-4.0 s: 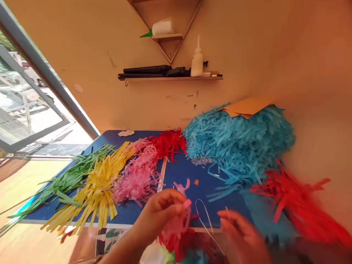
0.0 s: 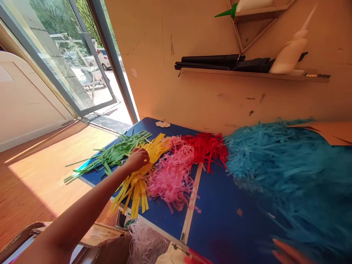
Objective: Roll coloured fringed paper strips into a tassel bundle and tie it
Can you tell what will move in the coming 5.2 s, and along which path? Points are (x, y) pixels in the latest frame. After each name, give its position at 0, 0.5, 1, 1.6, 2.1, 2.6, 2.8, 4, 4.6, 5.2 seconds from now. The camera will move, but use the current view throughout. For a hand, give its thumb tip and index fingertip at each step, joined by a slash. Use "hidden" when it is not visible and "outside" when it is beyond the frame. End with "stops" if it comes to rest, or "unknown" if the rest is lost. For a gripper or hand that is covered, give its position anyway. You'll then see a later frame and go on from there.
yellow fringed paper strip: (146, 155) (137, 148) (120, 117) (223, 229) (232, 215) (219, 214) (226, 216) (239, 221) (236, 223) (233, 223)
left hand: (150, 161)/(149, 163) (126, 139)/(126, 139) (121, 129)/(124, 127) (230, 232)/(225, 218) (220, 207)/(223, 210) (198, 212)/(203, 219) (203, 217)/(210, 223) (221, 231)/(227, 231) (202, 197)/(207, 200) (222, 223)/(220, 227)

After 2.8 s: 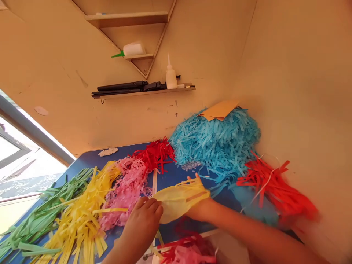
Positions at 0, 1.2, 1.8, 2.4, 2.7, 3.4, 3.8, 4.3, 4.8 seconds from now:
yellow fringed paper strip: (173, 201) (189, 198) (185, 201) (186, 203) (186, 204) (186, 204) (186, 204) (189, 202) (185, 199)
left hand: (156, 215)/(164, 215) (180, 216)/(185, 212) (158, 199)/(164, 200) (177, 209)/(178, 213) (177, 200)/(175, 206) (175, 201)/(172, 208) (176, 201)/(172, 207) (181, 210)/(183, 211) (173, 201)/(179, 203)
right hand: (175, 204)/(173, 196) (206, 202)/(208, 188) (197, 207)/(195, 211) (196, 205)/(197, 209) (194, 201)/(199, 206) (194, 200)/(199, 205) (195, 199)/(200, 205) (203, 200)/(198, 195) (197, 207)/(193, 201)

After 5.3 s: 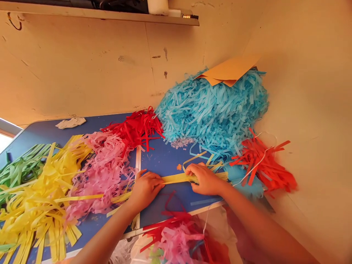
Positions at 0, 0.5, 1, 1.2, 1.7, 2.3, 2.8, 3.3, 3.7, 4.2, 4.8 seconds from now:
left hand: (163, 183)/(165, 184) (163, 183)/(165, 185) (163, 179)/(161, 187) (163, 179)/(160, 186) (164, 180)/(168, 177) (165, 181)/(167, 183) (160, 182)/(163, 185) (160, 179)/(158, 184) (165, 181)/(169, 182) (167, 178)/(167, 181) (163, 182)/(163, 185)
right hand: (194, 183)/(187, 176) (184, 185)/(180, 179) (182, 177)/(186, 182) (183, 177)/(186, 182) (193, 169)/(192, 167) (176, 181)/(177, 179) (185, 175)/(186, 177) (186, 171)/(189, 175) (176, 179)/(177, 179) (175, 175)/(175, 176) (184, 176)/(186, 177)

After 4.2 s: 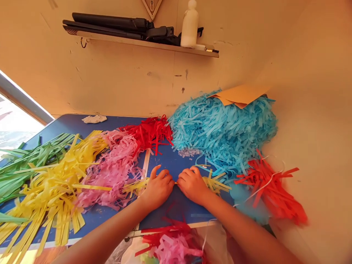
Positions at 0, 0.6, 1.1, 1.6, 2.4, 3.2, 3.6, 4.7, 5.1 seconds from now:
yellow fringed paper strip: (175, 183) (177, 187) (178, 186) (181, 185) (176, 179) (174, 243) (142, 220) (144, 223) (145, 222)
left hand: (173, 183)/(171, 186) (168, 187)/(167, 190) (169, 187)/(166, 190) (171, 188)/(176, 188) (173, 181)/(174, 184) (176, 215)/(182, 215) (140, 195)/(142, 197) (182, 205)/(185, 213) (182, 209)/(187, 213)
right hand: (179, 182)/(180, 183) (188, 185)/(190, 187) (189, 183)/(190, 186) (190, 182)/(191, 186) (179, 181)/(179, 185) (174, 219)/(178, 215) (186, 156)/(183, 157) (187, 204)/(186, 203) (189, 208)/(188, 205)

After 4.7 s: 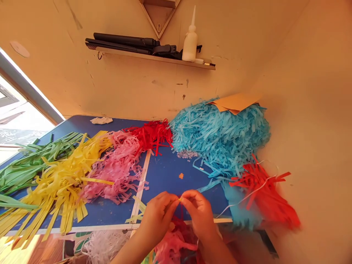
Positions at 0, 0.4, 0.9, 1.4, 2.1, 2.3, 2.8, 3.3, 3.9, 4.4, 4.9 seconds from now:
yellow fringed paper strip: (142, 213) (143, 212) (142, 215) (147, 207) (155, 202) (157, 202) (165, 197) (178, 201) (176, 206) (183, 201) (193, 224)
white string: (247, 196) (247, 196) (247, 196) (247, 196) (247, 196) (247, 196) (247, 196) (247, 196) (247, 196) (247, 196) (238, 200)
left hand: (177, 199)/(179, 207) (177, 202)/(181, 207) (179, 206)/(183, 210) (185, 211)/(187, 215) (183, 210)/(190, 208) (184, 211)/(192, 213) (189, 208)/(194, 211) (205, 213)/(204, 216) (200, 215)/(203, 220) (201, 218)/(203, 217) (196, 205)/(194, 210)
right hand: (182, 198)/(181, 198) (184, 203)/(183, 200) (185, 206)/(183, 207) (185, 210)/(187, 215) (191, 209)/(187, 210) (193, 209)/(188, 210) (198, 209)/(193, 209) (207, 213)/(203, 214) (209, 219)/(205, 221) (216, 209)/(213, 204) (268, 158)/(266, 162)

